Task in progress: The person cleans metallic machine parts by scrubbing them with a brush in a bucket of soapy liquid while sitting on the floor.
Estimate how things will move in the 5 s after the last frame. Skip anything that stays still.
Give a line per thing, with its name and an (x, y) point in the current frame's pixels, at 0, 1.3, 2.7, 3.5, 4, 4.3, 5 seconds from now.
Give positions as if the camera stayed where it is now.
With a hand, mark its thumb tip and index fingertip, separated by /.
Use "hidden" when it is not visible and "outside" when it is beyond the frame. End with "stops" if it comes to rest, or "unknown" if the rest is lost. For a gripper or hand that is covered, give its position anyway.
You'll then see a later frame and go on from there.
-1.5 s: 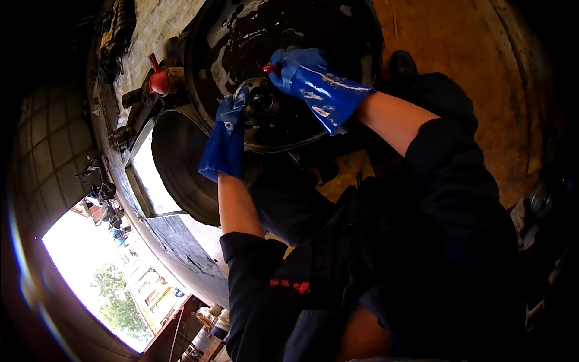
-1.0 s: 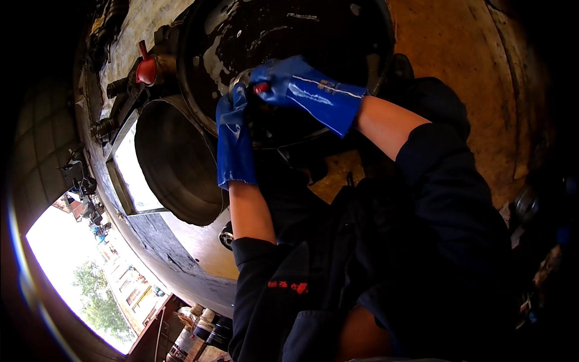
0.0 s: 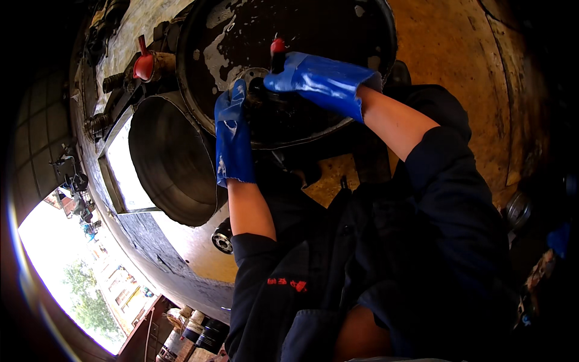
paintbrush with red-tipped black handle: (277, 63) (271, 59) (294, 33) (290, 55) (286, 52) (253, 51) (312, 66)
round metal hub with bolt holes: (252, 87) (249, 84) (266, 87) (244, 92) (249, 98) (251, 97) (236, 94)
left hand: (240, 85)/(246, 93) (240, 80)/(241, 88) (262, 94)/(262, 75) (246, 116)/(237, 109) (255, 108)/(253, 98) (245, 103)/(248, 101) (241, 106)/(233, 95)
right hand: (268, 84)/(274, 84) (266, 81)/(273, 77) (287, 42)/(293, 45) (286, 73)/(294, 80) (277, 57)/(289, 56) (259, 61)/(268, 70) (308, 73)/(310, 61)

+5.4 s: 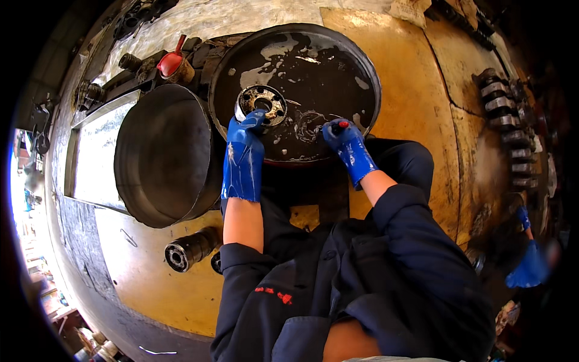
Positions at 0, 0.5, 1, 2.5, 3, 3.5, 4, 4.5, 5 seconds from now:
paintbrush with red-tipped black handle: (334, 129) (341, 128) (344, 128) (336, 127) (337, 128) (336, 127) (335, 126) (341, 116) (353, 115)
round metal hub with bolt holes: (261, 107) (264, 106) (270, 105) (243, 104) (243, 105) (241, 107) (219, 110) (186, 254) (232, 277)
left hand: (263, 114)/(256, 101) (265, 112)/(258, 98) (270, 109)/(266, 94) (233, 106)/(237, 98) (233, 106)/(237, 99) (231, 107)/(235, 99) (205, 116)/(210, 104) (182, 255)/(183, 240) (228, 278)/(227, 272)
right hand: (324, 125)/(329, 129) (331, 126)/(336, 127) (332, 125)/(335, 127) (328, 125)/(334, 127) (327, 126)/(334, 128) (327, 126)/(334, 126) (326, 127)/(332, 128) (329, 117)/(338, 117) (339, 118)/(344, 117)

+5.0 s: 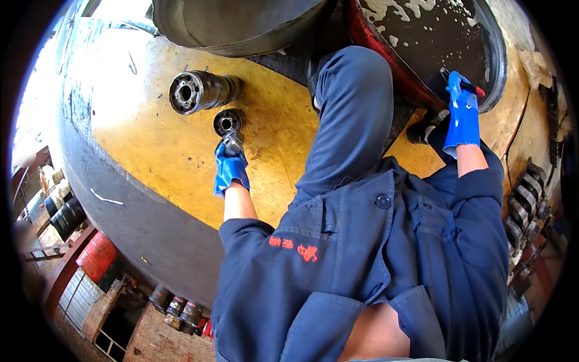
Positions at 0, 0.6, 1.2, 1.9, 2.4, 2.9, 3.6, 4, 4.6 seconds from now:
paintbrush with red-tipped black handle: (461, 84) (473, 92) (476, 98) (449, 83) (479, 68) (519, 90) (526, 93) (524, 92) (529, 95)
round metal hub with bolt holes: (232, 144) (233, 134) (227, 129) (228, 123) (228, 123) hidden hidden hidden hidden
left hand: (223, 142)/(226, 135) (230, 136)/(235, 136) (225, 131)/(229, 131) (227, 123)/(232, 124) outside (461, 72)/(465, 41) (455, 71)/(463, 70) (456, 75)/(455, 74) (427, 74)/(424, 74)
right hand: (451, 75)/(451, 77) (463, 81)/(463, 80) (463, 83)/(463, 84) (444, 78)/(439, 77) (477, 67)/(469, 72) (521, 86)/(513, 76) (529, 90)/(524, 78) (528, 91)/(522, 78) (530, 94)/(527, 80)

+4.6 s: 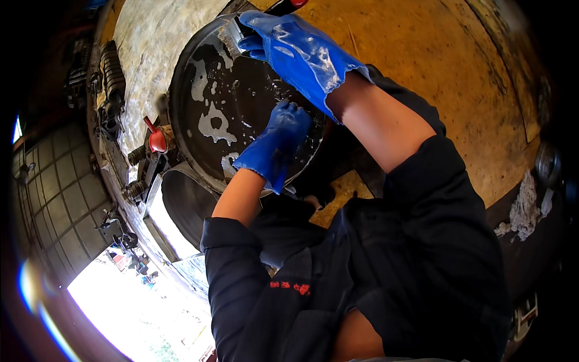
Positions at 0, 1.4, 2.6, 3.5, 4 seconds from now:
paintbrush with red-tipped black handle: (262, 16) outside (286, 1) outside outside
left hand: (301, 118)/(303, 117) (295, 60)/(269, 36) (279, 52)/(275, 34) (299, 52)/(297, 43) (301, 45)/(295, 43)
right hand: (253, 27)/(240, 25) outside outside outside outside

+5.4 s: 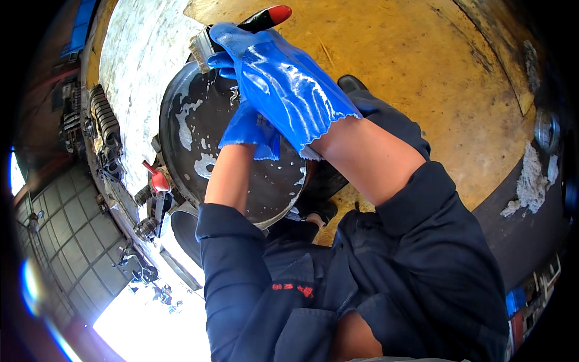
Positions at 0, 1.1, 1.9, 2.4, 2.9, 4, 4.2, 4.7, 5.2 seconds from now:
paintbrush with red-tipped black handle: (239, 31) (228, 46) (232, 124) (232, 155) (233, 159) (262, 193) (251, 156) (230, 170) (223, 200)
round metal hub with bolt holes: hidden hidden (242, 183) (241, 185) (240, 186) (240, 186) (240, 186) (240, 189) (233, 192)
left hand: (286, 80)/(277, 72) (289, 101)/(284, 89) (229, 179)/(235, 174) (218, 192)/(225, 182) (223, 192)/(229, 184) (215, 198)/(224, 185) stops
right hand: (245, 44)/(229, 60) (274, 71)/(256, 86) (226, 141)/(237, 137) (227, 170)/(239, 168) (232, 168)/(237, 167) (259, 196)/(255, 193) (251, 169)/(255, 168) (229, 179)/(234, 175) (221, 203)/(222, 198)

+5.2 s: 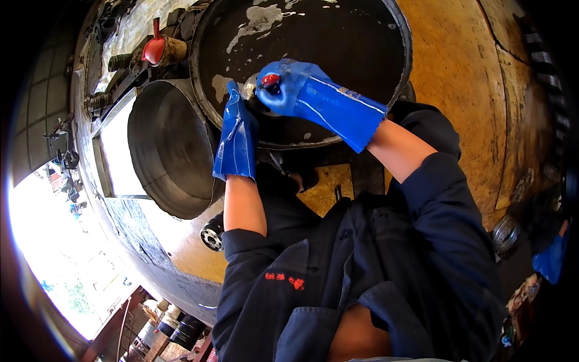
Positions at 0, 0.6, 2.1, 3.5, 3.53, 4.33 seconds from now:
paintbrush with red-tipped black handle: (269, 86) (271, 84) (286, 60) (308, 56) (305, 55) (293, 79)
round metal hub with bolt holes: (257, 94) (259, 92) (270, 94) (264, 94) stops
left hand: (231, 89)/(252, 86) (232, 84)/(257, 81) (247, 80)/(259, 82) stops
right hand: (266, 87)/(268, 83) (265, 87)/(268, 82) (286, 54)/(285, 60) (298, 67)/(305, 68) (296, 69)/(303, 71) (285, 91)/(295, 91)

